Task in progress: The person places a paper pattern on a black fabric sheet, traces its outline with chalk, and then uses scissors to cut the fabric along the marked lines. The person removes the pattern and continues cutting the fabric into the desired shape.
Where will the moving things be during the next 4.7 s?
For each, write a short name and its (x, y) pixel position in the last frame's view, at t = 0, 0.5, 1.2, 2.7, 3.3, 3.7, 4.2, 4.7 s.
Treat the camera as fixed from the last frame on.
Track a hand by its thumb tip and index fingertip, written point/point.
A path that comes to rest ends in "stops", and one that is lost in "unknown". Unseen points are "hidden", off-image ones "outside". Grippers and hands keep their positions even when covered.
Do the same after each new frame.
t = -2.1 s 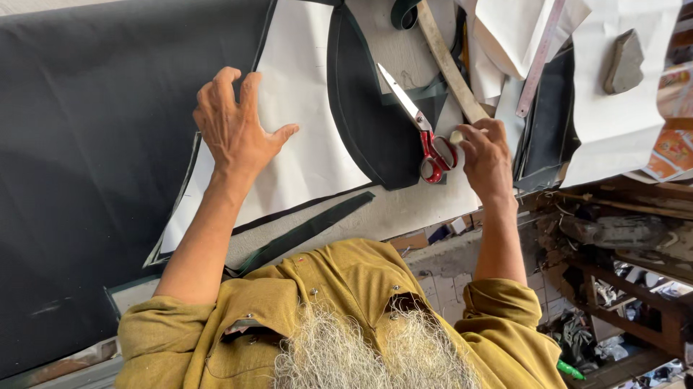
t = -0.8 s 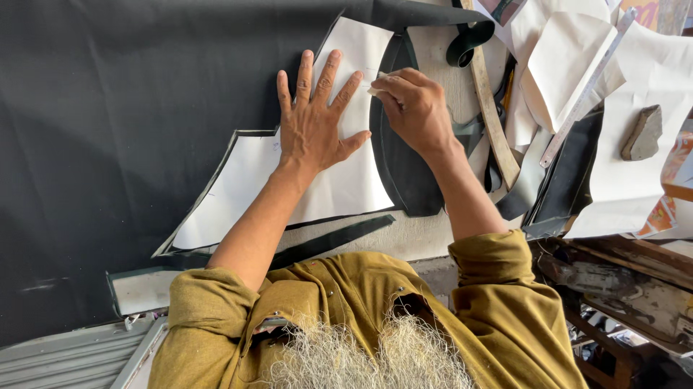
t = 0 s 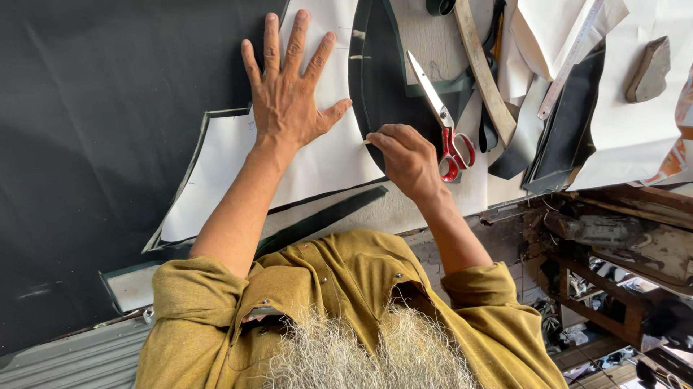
small piece of tailor's chalk: (368, 140) hidden hidden (274, 115) (229, 115) (228, 136) (226, 160) (177, 180)
left hand: (350, 104)/(334, 36) (347, 99)/(330, 33) (309, 174)/(297, 134) (246, 178)/(198, 159) (220, 172)/(195, 166) (225, 173)/(183, 177) (194, 205)/(176, 212) (213, 206)/(193, 203)
right hand: (381, 141)/(370, 134) (398, 153)/(386, 143) (376, 171)/(372, 167) (284, 107)/(282, 100) (245, 105)/(240, 105) (243, 83)/(233, 96) (240, 147)/(234, 149) (195, 172)/(185, 165)

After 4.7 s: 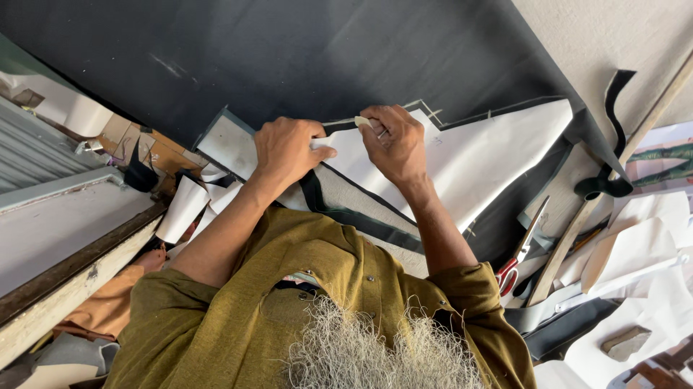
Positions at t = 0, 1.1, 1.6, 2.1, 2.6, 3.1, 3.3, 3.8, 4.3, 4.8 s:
white paper pattern: (444, 173) (431, 180) (444, 167) (643, 259) (615, 319) (619, 285) stops
small piece of tailor's chalk: (362, 121) (461, 215) (561, 315) hidden hidden hidden (614, 367) (614, 367) hidden hidden
large black fabric sheet: (287, 59) (287, 59) (287, 59) (287, 59) (287, 59) (287, 59) (287, 59) (287, 59) (287, 59) (325, 62)
grey stone paperweight: (626, 343) (626, 343) (626, 343) (626, 343) (609, 374) (615, 331) (620, 344) (620, 344) (620, 344) hidden
left hand: (334, 154)/(321, 136) (359, 198)/(376, 161) (415, 217)/(422, 206) (603, 314)/(628, 306) (556, 332)/(582, 328) (552, 326)/(551, 321) (509, 243)/(514, 245) (473, 185)/(479, 173) (356, 238)/(364, 215) (304, 222)/(315, 215)
right hand: (365, 126)/(366, 116) (451, 207)/(460, 205) (542, 298)/(554, 299) (612, 345)/(626, 358) (599, 368)/(607, 376) (588, 322)/(631, 346) (553, 322)/(553, 319) (490, 275)/(506, 274) (491, 269)/(503, 272) (487, 276)/(492, 278)

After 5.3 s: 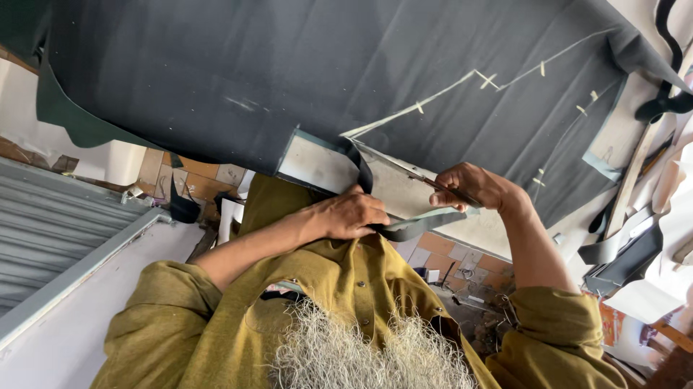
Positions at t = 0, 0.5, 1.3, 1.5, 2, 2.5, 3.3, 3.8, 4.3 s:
red-handled scissors: (420, 177) (412, 165) (348, 214) (312, 202) (288, 170) (289, 162) (310, 153) (329, 148) (353, 142)
large black fabric sheet: (314, 76) (312, 79) (309, 18) outside (311, 0) outside outside stops
left hand: (373, 237)/(386, 224) (375, 237)/(387, 225) (225, 121)/(237, 121) (209, 81)/(221, 84) (203, 32)/(210, 46) (198, 41)/(209, 53) (205, 38)/(207, 49) (200, 34)/(204, 44) (197, 31)/(203, 43)
right hand: (431, 200)/(445, 205) (420, 188)/(443, 192) (350, 248)/(340, 258) (305, 235)/(288, 247) (258, 178)/(236, 186) (253, 165)/(228, 177) (276, 151)/(250, 167) (298, 148)/(274, 166) (327, 144)/(302, 162)

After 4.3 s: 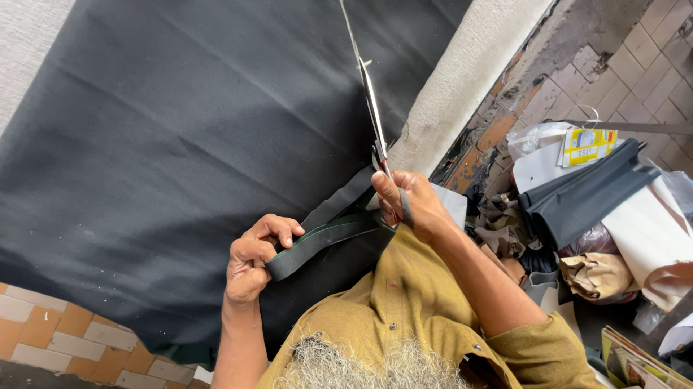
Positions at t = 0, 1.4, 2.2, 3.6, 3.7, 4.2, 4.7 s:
red-handled scissors: (380, 146) (374, 94) (368, 75) (340, 46) (337, 44) (336, 18) (336, 22)
large black fabric sheet: (227, 151) (255, 144) stops
left hand: (264, 276)/(274, 275) outside outside outside outside stops
right hand: (376, 173)/(387, 199) (371, 119)/(387, 149) (376, 95)/(388, 136) (335, 61)/(340, 104) (333, 63)/(340, 104) (334, 34)/(337, 86) (334, 37)/(338, 82)

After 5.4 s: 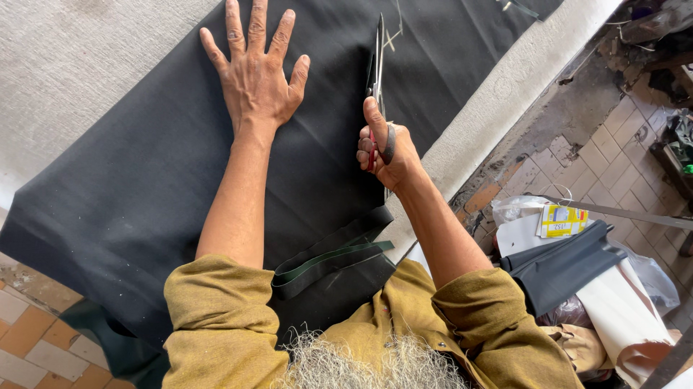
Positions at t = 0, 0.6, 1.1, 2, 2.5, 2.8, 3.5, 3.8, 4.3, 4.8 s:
red-handled scissors: (377, 86) (381, 71) (386, 50) (388, 6) outside outside outside outside outside outside
left hand: (305, 53)/(290, 11) (305, 54)/(290, 12) (304, 57)/(291, 14) (306, 58)/(289, 15) (307, 57)/(290, 15) (307, 57)/(289, 14) (306, 59)/(289, 17) (303, 58)/(288, 14) (381, 48)/(373, 31) (420, 53)/(407, 14)
right hand: (374, 98)/(367, 135) (385, 83)/(373, 124) (393, 61)/(382, 104) (392, 9)/(385, 57) outside/(387, 32) outside/(384, 29) outside/(379, 11) outside/(401, 39) outside outside

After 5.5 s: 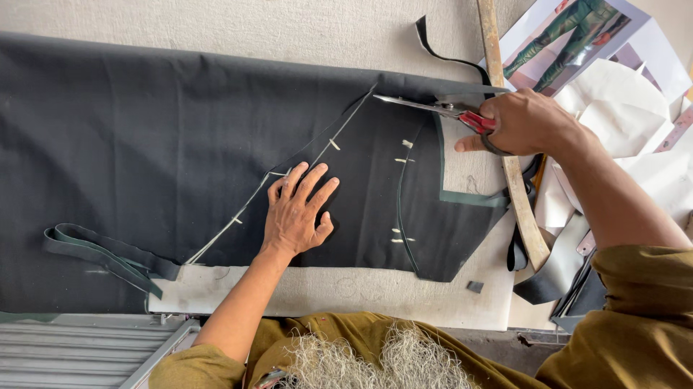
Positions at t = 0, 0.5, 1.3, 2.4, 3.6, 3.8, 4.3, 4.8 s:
red-handled scissors: (449, 110) (438, 111) (450, 116) (465, 183) (453, 166) (537, 144) (451, 192) (447, 131)
chalk-marked black fabric panel: hidden hidden hidden (351, 198) (307, 196) (312, 201) (314, 214) (315, 223)
curved black fabric scrap: hidden hidden hidden (432, 203) (436, 206) (504, 191) (519, 226) (525, 208)
left hand: (325, 215)/(335, 181) (324, 216)/(335, 181) (327, 216)/(336, 182) (335, 196)/(337, 169) (369, 206)/(363, 188) (375, 219)/(371, 197) (380, 241)/(378, 222) (399, 194)/(379, 188)
right hand: (458, 152)/(496, 130) (447, 139)/(485, 142) (456, 158)/(493, 140) (458, 220)/(468, 223) (472, 204)/(486, 190) (541, 198)/(565, 180) (468, 227)/(502, 207) (471, 164)/(503, 153)

